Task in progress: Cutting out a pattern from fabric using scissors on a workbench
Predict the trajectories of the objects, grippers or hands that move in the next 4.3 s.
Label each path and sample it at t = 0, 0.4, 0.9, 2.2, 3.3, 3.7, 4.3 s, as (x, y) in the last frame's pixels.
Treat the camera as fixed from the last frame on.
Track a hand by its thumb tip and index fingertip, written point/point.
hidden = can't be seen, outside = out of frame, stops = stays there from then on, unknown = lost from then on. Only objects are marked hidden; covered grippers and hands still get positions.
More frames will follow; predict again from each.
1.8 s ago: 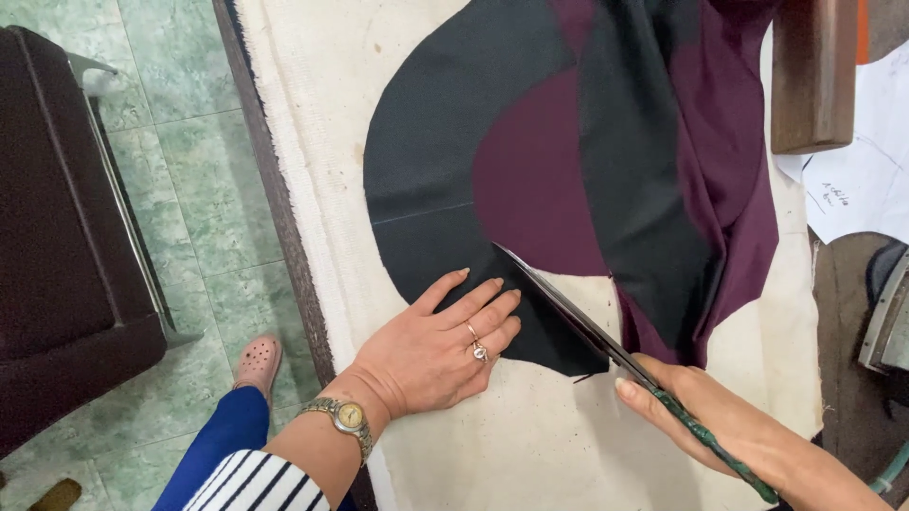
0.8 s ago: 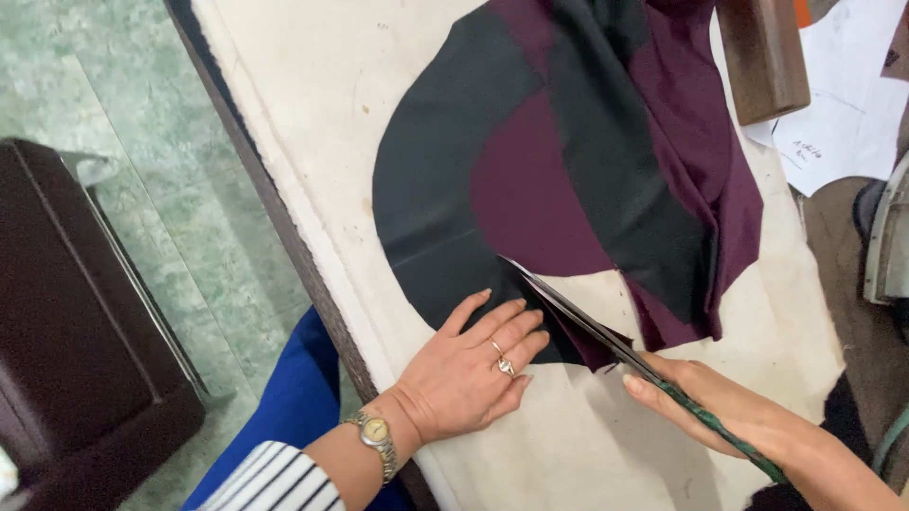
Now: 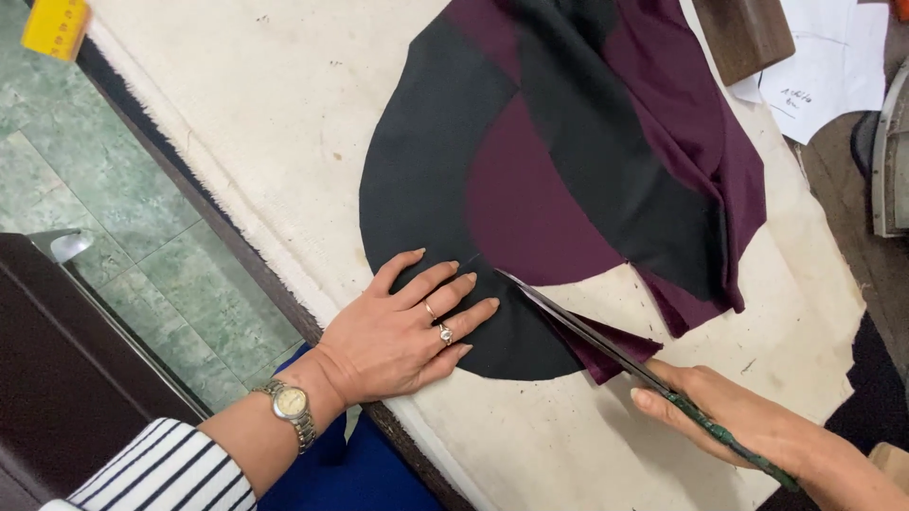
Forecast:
green-handled tailor's scissors: (646, 376) (638, 379) (633, 384) (595, 390) (567, 391) (562, 391) (542, 393)
left hand: (471, 348)/(497, 301) (471, 346)/(497, 300) (472, 342)/(499, 299) (469, 340)/(484, 290) (418, 272)/(446, 238) stops
right hand: (631, 395)/(664, 415) (626, 401)/(660, 423) (622, 406)/(647, 432) (577, 403)/(600, 434) (547, 398)/(559, 429) (541, 401)/(558, 436) (519, 400)/(543, 438)

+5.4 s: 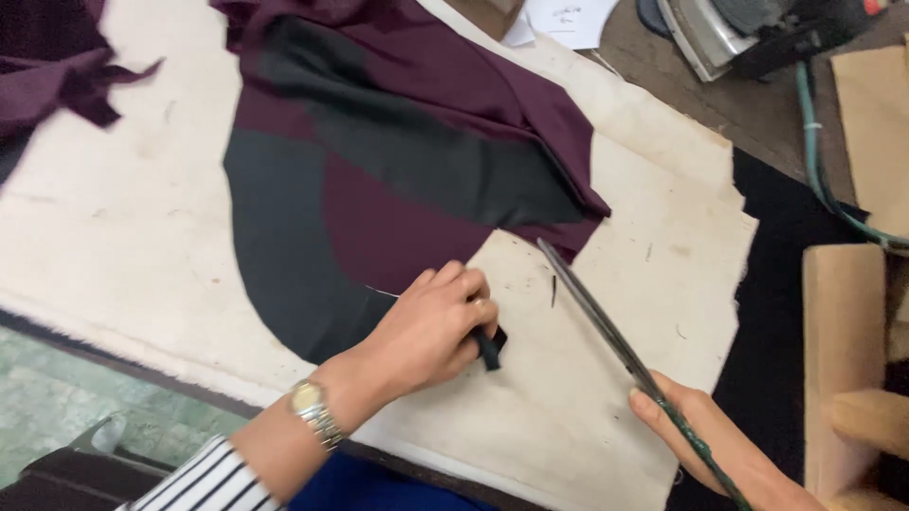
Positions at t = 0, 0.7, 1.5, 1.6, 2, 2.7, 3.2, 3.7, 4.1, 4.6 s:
green-handled tailor's scissors: (639, 375) (487, 415) (437, 411) (439, 408) (431, 400) (413, 409) (394, 411) (401, 421) stops
curved black and purple velvet pattern piece: (324, 304) (284, 284) (264, 273) stops
left hand: (468, 337)/(483, 335) (147, 314)/(167, 332) (163, 250)/(197, 238) (190, 238)/(219, 218) (219, 225)/(239, 200) (218, 221)/(241, 199) (235, 177)/(255, 142) (242, 180)/(261, 135) stops
right hand: (630, 394)/(640, 417) (481, 447)/(477, 425) (420, 414)/(420, 451) (421, 409)/(422, 426) (403, 405)/(410, 439) (387, 409)/(400, 445) (367, 413)/(389, 453) (378, 422)/(391, 423) (369, 419)/(385, 456) (374, 420)/(392, 461)

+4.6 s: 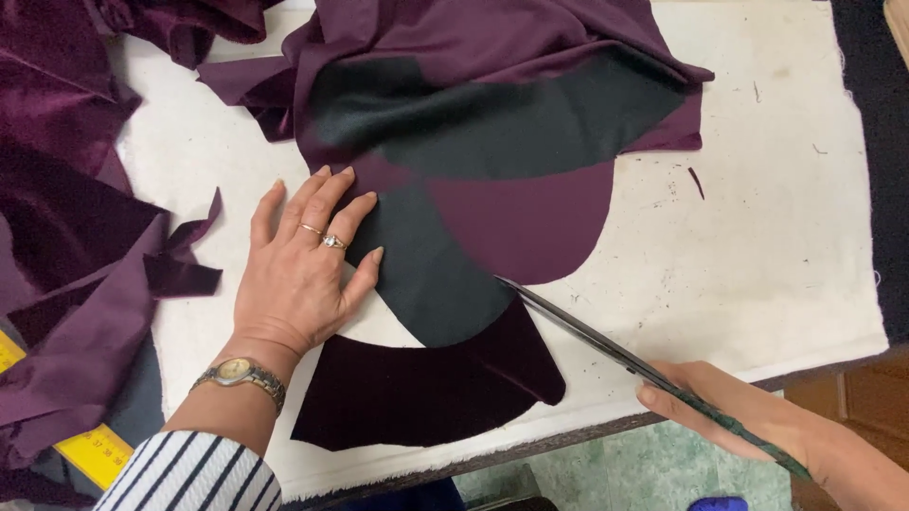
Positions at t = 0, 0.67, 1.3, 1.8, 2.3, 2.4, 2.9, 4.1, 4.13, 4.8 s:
green-handled tailor's scissors: (648, 373) (629, 377) (619, 384) (598, 383) (594, 387) (594, 387) (568, 381) (540, 371) (539, 371) (526, 362)
right hand: (624, 387)/(668, 410) (603, 388)/(655, 420) (595, 397)/(634, 428) (575, 392)/(606, 421) (569, 397)/(597, 422) (567, 398)/(605, 424) (543, 387)/(560, 419) (515, 371)/(516, 370) (513, 370)/(518, 361) (498, 361)/(527, 404)

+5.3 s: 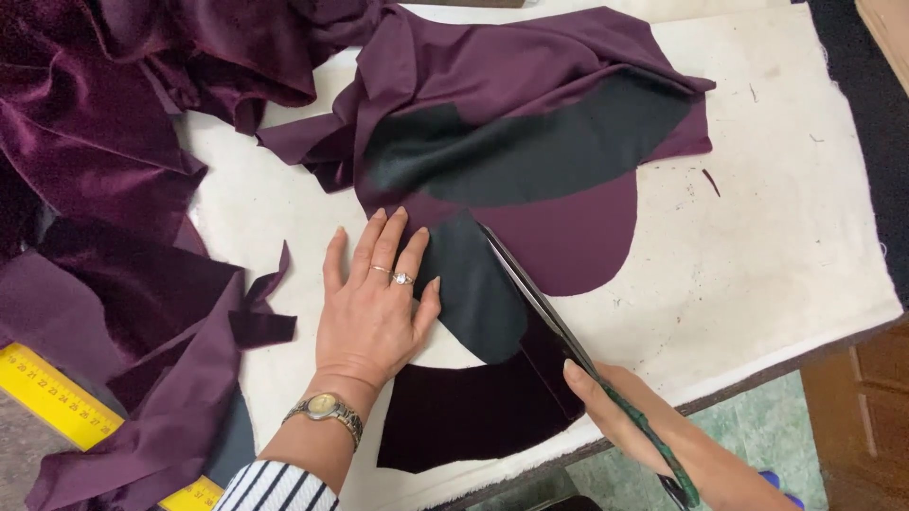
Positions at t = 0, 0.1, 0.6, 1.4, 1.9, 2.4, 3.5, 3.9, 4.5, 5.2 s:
green-handled tailor's scissors: (584, 362) (584, 362) (583, 359) (571, 353) (587, 342) (643, 237) (610, 132) (601, 132) stops
left hand: (437, 279)/(423, 231) (437, 279)/(422, 231) (436, 278)/(423, 230) (436, 280)/(421, 232) (435, 277)/(420, 228) (495, 313)/(490, 265) (503, 309)/(470, 271) stops
right hand: (558, 363)/(599, 408) (559, 366)/(600, 406) (561, 363)/(600, 408) (550, 351)/(593, 401) (575, 343)/(602, 395) (649, 239)/(666, 277) (617, 151)/(625, 157) (605, 153)/(631, 160) (606, 155)/(639, 140) (607, 151)/(630, 158)

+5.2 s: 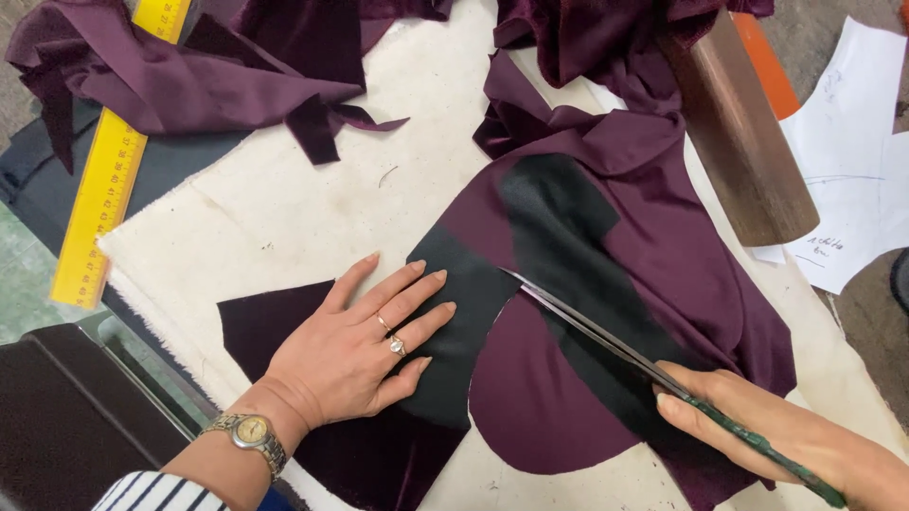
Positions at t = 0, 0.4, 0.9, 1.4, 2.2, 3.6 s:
green-handled tailor's scissors: (668, 382) (642, 365) (637, 362) (617, 353) (601, 340) outside
left hand: (430, 362)/(455, 306) (429, 362)/(454, 307) (428, 360)/(451, 306) (428, 360)/(451, 306) (425, 360)/(448, 307) (417, 380)/(442, 325)
right hand: (648, 399)/(653, 427) (627, 381)/(654, 407) (620, 376)/(663, 400) (603, 364)/(638, 394) (586, 355)/(627, 383) outside

